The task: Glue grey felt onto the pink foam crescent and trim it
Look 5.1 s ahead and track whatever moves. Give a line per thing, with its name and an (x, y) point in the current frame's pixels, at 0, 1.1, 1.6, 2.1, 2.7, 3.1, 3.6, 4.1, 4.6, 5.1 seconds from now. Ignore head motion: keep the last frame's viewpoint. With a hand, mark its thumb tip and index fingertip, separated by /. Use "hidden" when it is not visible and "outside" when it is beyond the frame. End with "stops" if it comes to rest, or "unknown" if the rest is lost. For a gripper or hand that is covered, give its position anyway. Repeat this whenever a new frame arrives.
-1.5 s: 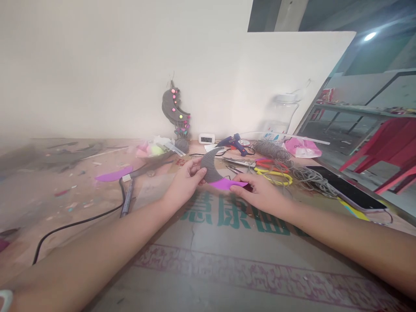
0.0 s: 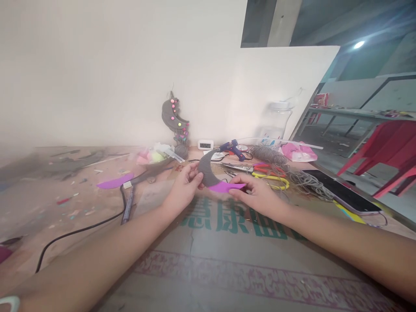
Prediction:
grey and pink foam crescent: (211, 177) (209, 176) (207, 174) (205, 173) (206, 173) (209, 175) (208, 174) (202, 172) (206, 174) (207, 174)
dark blue hot glue gun: (231, 147) (231, 147) (231, 147) (231, 147) (231, 147) (229, 147) (242, 142) (242, 173) (247, 178) (243, 186)
left hand: (207, 173)/(206, 165) (208, 174)/(205, 188) unknown
right hand: (230, 190)/(232, 190) (226, 199)/(227, 202) unknown

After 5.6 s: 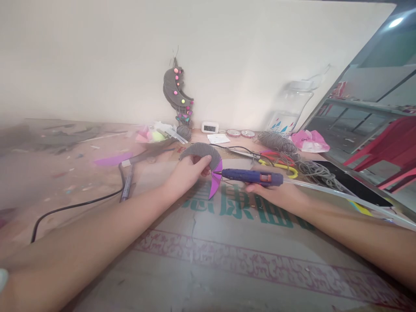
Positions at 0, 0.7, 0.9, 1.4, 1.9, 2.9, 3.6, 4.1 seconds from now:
dark blue hot glue gun: (251, 177) (250, 178) (250, 178) (251, 177) (253, 173) (257, 167) (266, 147) (234, 123)

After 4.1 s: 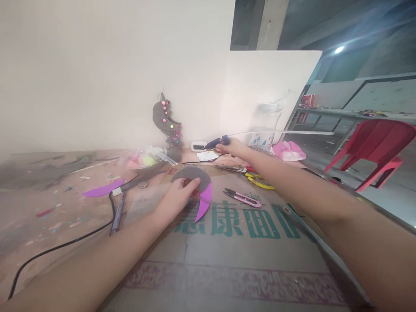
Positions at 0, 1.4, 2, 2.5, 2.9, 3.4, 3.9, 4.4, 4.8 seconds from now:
grey and pink foam crescent: (203, 180) (204, 182) (205, 181) (205, 182) (203, 180) (207, 183) (209, 187) (210, 186) (205, 181)
pink thread snips: (243, 198) (243, 198) (234, 197) (231, 175) stops
left hand: (202, 178)/(198, 191) (202, 180)/(199, 192) (202, 180)/(199, 191) (203, 180)/(199, 192) (201, 179)/(199, 191) (205, 182)/(201, 195) (209, 188)/(203, 202) (208, 187)/(203, 200) (202, 179)/(201, 193)
right hand: (217, 147)/(219, 147) (223, 155)/(225, 151) (238, 198)/(242, 197) (228, 165)/(232, 169) (218, 202)/(220, 198) (222, 188)/(219, 190) (221, 193)/(218, 194) (224, 190)/(218, 191) (217, 204)/(213, 196)

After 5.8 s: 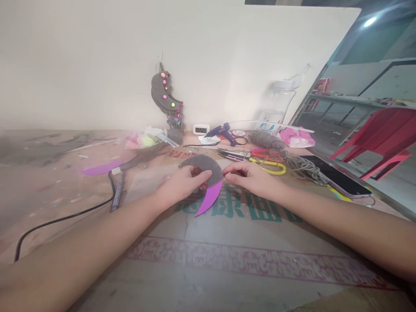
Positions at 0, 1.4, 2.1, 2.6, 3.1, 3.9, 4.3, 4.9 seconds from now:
left hand: (212, 172)/(205, 186) (218, 175)/(210, 184) (216, 173)/(206, 184) (218, 176)/(206, 185) (219, 178)/(213, 185) (216, 171)/(205, 181) (216, 170)/(202, 179) (217, 174)/(208, 183)
right hand: (226, 176)/(222, 179) (226, 172)/(222, 177) (225, 176)/(224, 180) (226, 175)/(222, 178) (226, 174)/(222, 177) (235, 157)/(241, 161) (232, 163)/(236, 165) (226, 171)/(220, 160)

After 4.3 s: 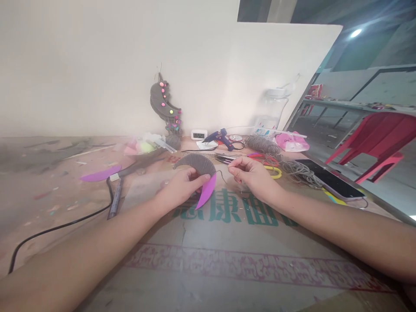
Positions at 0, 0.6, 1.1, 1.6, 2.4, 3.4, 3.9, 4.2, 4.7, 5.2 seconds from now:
grey and pink foam crescent: (207, 170) (210, 172) (210, 174) (212, 175) (207, 169) (212, 180) (209, 170) (212, 173) (216, 173) (212, 172)
left hand: (213, 176)/(199, 184) (213, 179)/(205, 188) (214, 182)/(205, 192) (215, 183)/(205, 195) (208, 171)/(198, 185) (212, 179)/(204, 187) (208, 170)/(203, 181) (209, 174)/(202, 183) (212, 176)/(207, 190) (210, 174)/(202, 185)
right hand: (228, 168)/(232, 170) (223, 176)/(217, 166) (221, 177)/(219, 180) (222, 178)/(221, 183) (226, 173)/(224, 176) (220, 178)/(224, 185) (228, 169)/(227, 171) (225, 171)/(221, 167) (219, 178)/(225, 187) (223, 173)/(222, 182)

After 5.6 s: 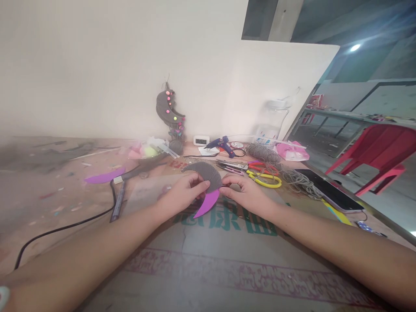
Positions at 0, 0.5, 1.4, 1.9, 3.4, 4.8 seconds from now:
grey and pink foam crescent: (213, 179) (214, 181) (213, 180) (213, 180) (218, 183) (220, 193)
left hand: (211, 181)/(203, 191) (212, 183)/(204, 193) (211, 182)/(203, 194) (212, 182)/(203, 195) (212, 185)/(210, 191) (217, 194)/(212, 190)
right hand: (219, 189)/(219, 192) (221, 187)/(222, 192) (225, 181)/(225, 186) (227, 180)/(222, 184) (224, 181)/(226, 191) (239, 167)/(232, 165)

